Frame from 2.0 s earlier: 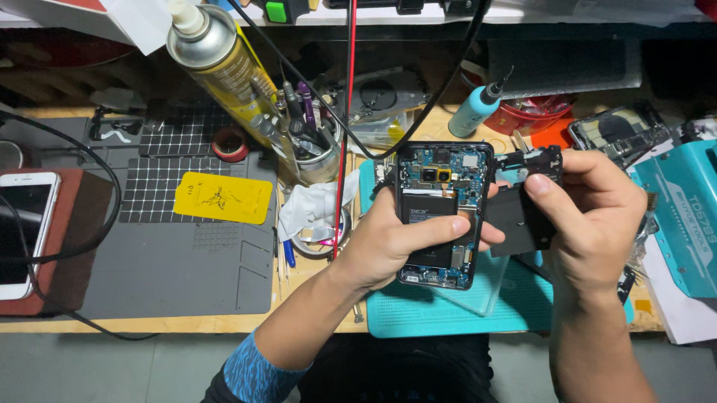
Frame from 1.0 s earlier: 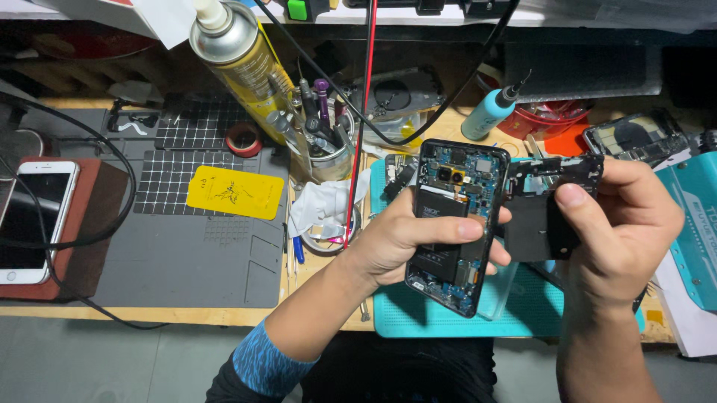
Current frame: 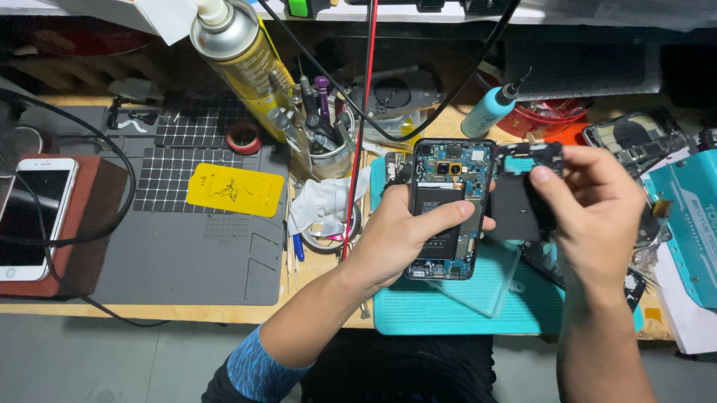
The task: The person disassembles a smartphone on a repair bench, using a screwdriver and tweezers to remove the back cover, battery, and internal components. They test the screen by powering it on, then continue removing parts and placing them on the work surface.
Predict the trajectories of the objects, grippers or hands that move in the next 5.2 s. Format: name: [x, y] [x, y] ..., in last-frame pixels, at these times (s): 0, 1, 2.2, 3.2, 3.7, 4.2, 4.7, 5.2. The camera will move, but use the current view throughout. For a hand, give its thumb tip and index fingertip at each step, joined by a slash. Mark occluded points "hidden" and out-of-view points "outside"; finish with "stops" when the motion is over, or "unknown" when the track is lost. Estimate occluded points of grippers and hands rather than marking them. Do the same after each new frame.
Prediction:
opened black smartphone with exposed battery and board: [448, 209] [458, 191] [448, 196] [450, 205] [446, 202] [448, 207] [423, 201] [473, 192]
black inner phone cover with charging pad: [524, 190] [489, 235] [494, 230] stops
left hand: [469, 205]/[487, 191] [458, 220]/[456, 139] [459, 200]/[469, 190] [461, 204]/[476, 197] [460, 203]/[471, 195] [463, 210]/[476, 205] [435, 171]/[464, 169] [503, 180]/[510, 182]
right hand: [538, 169]/[552, 158] [482, 217]/[499, 202] [579, 206]/[555, 247] [574, 201]/[553, 235] [569, 197]/[550, 237] [562, 191]/[542, 236] [564, 161]/[554, 167] [585, 196]/[586, 184]

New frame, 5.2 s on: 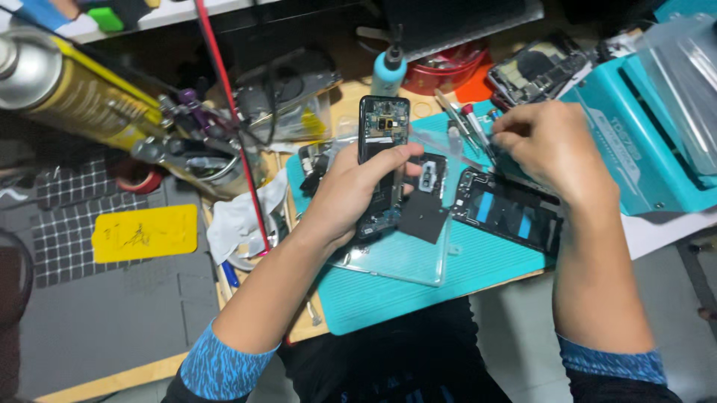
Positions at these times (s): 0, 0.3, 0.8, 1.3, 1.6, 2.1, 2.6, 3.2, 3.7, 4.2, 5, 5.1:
opened black smartphone with exposed battery and board: [382, 168] [381, 158] [349, 164] [363, 184] [360, 193] [355, 193] [353, 197] [356, 198] [353, 191] stops
curved metal tweezers: [455, 118] [455, 118] [455, 118] [467, 116] [532, 76] [499, 120] [492, 145] [480, 156] [468, 138] [457, 141] [458, 132] [459, 130]
left hand: [405, 149]/[417, 147] [402, 132]/[418, 135] [363, 133]/[389, 138] [364, 160]/[402, 141] [358, 179]/[403, 148] [353, 179]/[396, 153] [350, 191]/[397, 164] [355, 192]/[399, 175] [359, 183]/[397, 175] [357, 179]/[393, 161] [364, 187]/[393, 166] [364, 188]/[394, 168]
right hand: [501, 138]/[500, 125] [474, 164]/[477, 155] [489, 143]/[495, 143] [475, 132]/[493, 120] [478, 96]/[491, 94] [458, 114]/[446, 92] [447, 138]/[456, 134] [425, 146]/[433, 135] [417, 136]/[425, 129] [404, 136]/[412, 126] [406, 128]/[410, 125] [409, 126]/[412, 123]

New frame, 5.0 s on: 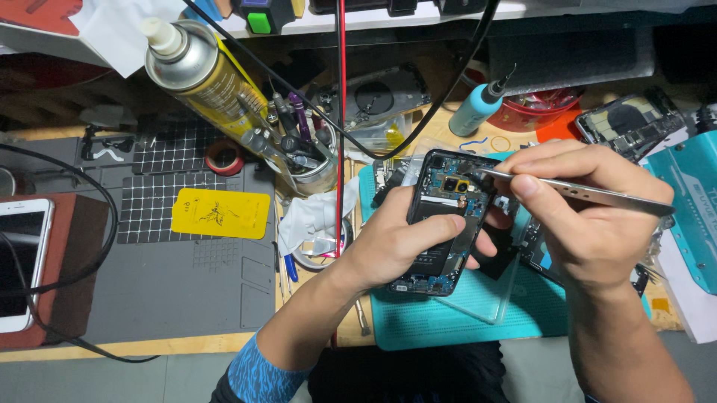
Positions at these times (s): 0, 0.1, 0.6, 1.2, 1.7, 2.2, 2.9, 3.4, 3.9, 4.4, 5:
opened black smartphone with exposed battery and board: [445, 223] [445, 223] [445, 225] [446, 228] [447, 230] [450, 232] [455, 235] [458, 235] [451, 233] [452, 234] [449, 240]
curved metal tweezers: [583, 191] [583, 189] [599, 196] [598, 204] [607, 187] [594, 207] [543, 228] [560, 229] [588, 230] [597, 229] [650, 318]
left hand: [460, 222]/[490, 206] [461, 223]/[491, 208] [460, 220]/[494, 205] [461, 223]/[498, 212] [463, 226]/[498, 204] [468, 231]/[496, 217] [473, 226]/[495, 223] [475, 231]/[491, 219] [477, 231]/[490, 222] [477, 232]/[489, 226] [460, 223]/[486, 228]
right hand: [524, 176]/[528, 173] [526, 174]/[530, 171] [541, 174]/[549, 168] [537, 179]/[548, 171] [553, 173]/[559, 176] [533, 186]/[543, 172] [492, 184]/[510, 179] [508, 182]/[527, 187] [529, 186]/[549, 195] [534, 186]/[553, 195] [558, 290]/[570, 310]

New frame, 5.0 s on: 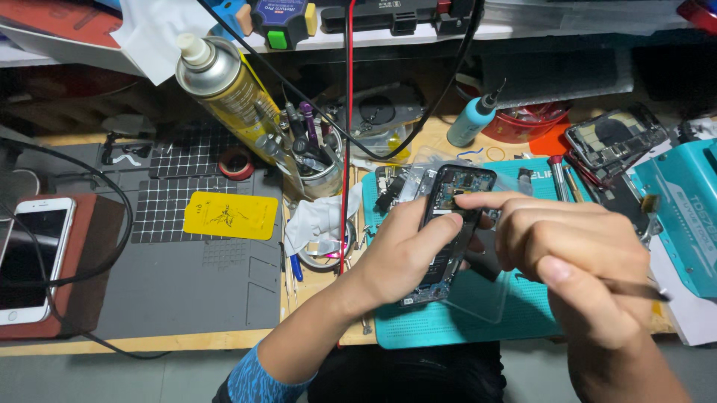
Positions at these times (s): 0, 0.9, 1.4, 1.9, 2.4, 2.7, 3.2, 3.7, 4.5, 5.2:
opened black smartphone with exposed battery and board: [447, 235] [438, 225] [439, 226] [436, 231] [428, 194] [407, 176] [411, 176] [411, 178] [413, 186] [440, 213]
curved metal tweezers: [616, 285] [602, 239] [611, 223] [580, 186] [549, 195] [486, 202] [469, 205] [471, 205] [574, 176] [561, 181]
left hand: [456, 219]/[480, 225] [461, 219]/[460, 228] [463, 210]/[469, 218] [429, 176]/[480, 196] [397, 147]/[454, 151] [370, 139]/[423, 131] [381, 139]/[432, 146] [380, 143]/[429, 144] [380, 145]/[441, 149] [424, 165]/[480, 182]
right hand: [538, 263]/[552, 287] [532, 233]/[544, 259] [619, 179]/[586, 236] [523, 182]/[532, 166] [512, 164]/[503, 160] [460, 192]/[460, 183] [449, 203]/[444, 188] [449, 206]/[447, 189] [602, 131]/[523, 156] [526, 173]/[533, 159]

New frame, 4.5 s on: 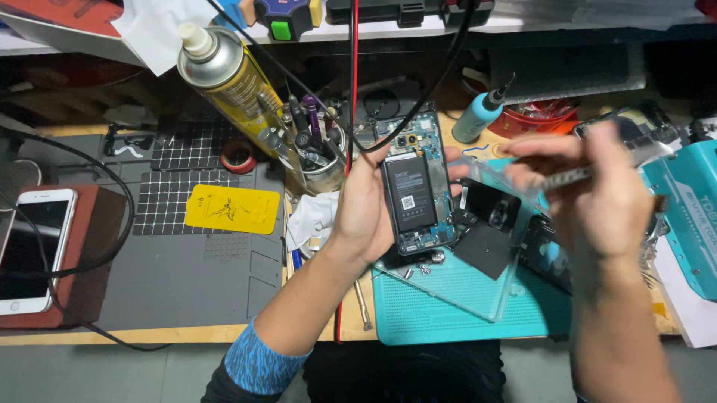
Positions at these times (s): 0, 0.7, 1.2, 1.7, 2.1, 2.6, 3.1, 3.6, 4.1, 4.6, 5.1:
opened black smartphone with exposed battery and board: [417, 181] [445, 209] [442, 209] [444, 211] [444, 215] [440, 223] [442, 229] [433, 239] [420, 234] [420, 218] [433, 211]
curved metal tweezers: [583, 172] [569, 177] [572, 181] [576, 180] [576, 168] [576, 168] [574, 170] [584, 190] [535, 197] [533, 190] [507, 192]
left hand: [384, 139]/[447, 143] [429, 160]/[485, 177] [427, 163]/[484, 181] [430, 166]/[485, 184] [434, 173]/[487, 187] [426, 179]/[484, 197] [458, 227]/[484, 203] [459, 232]/[473, 212] [458, 232]/[465, 196] [482, 218]/[453, 156] [482, 240]/[462, 146]
right hand: [612, 126]/[530, 151] [533, 169]/[541, 154] [533, 169]/[539, 158] [537, 172]/[541, 160] [549, 163]/[546, 162] [546, 162]/[543, 162] [543, 163]/[540, 162] [546, 183]/[552, 175] [541, 186]/[519, 182] [501, 187]/[478, 192] [476, 198]/[470, 195]

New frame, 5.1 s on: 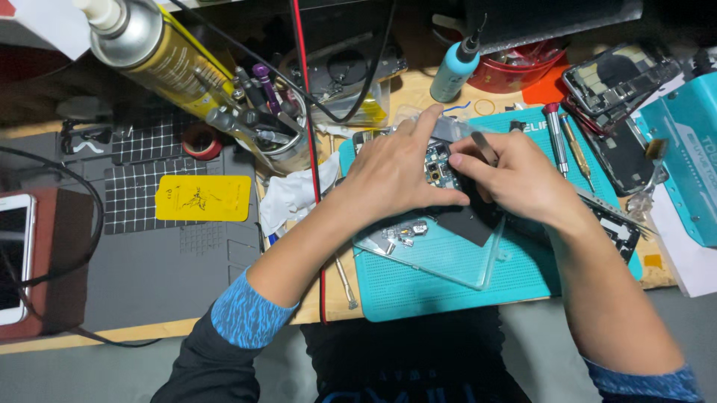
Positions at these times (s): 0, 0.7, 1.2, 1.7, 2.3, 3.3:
opened black smartphone with exposed battery and board: [409, 179] [401, 170] [400, 170] [396, 178] [397, 171] [396, 171]
curved metal tweezers: [486, 150] [482, 146] [475, 148] [508, 168] [502, 153] [489, 179]
left hand: [462, 205]/[435, 104] [437, 205]/[428, 131] [407, 201]/[409, 180] [411, 206]/[407, 187] [414, 204]/[414, 162] [410, 198]/[413, 165]
right hand: [454, 160]/[449, 158] [458, 156]/[456, 154] [450, 189]/[453, 141] [514, 112]/[482, 126] [477, 167]/[476, 159] [465, 195]/[464, 189]

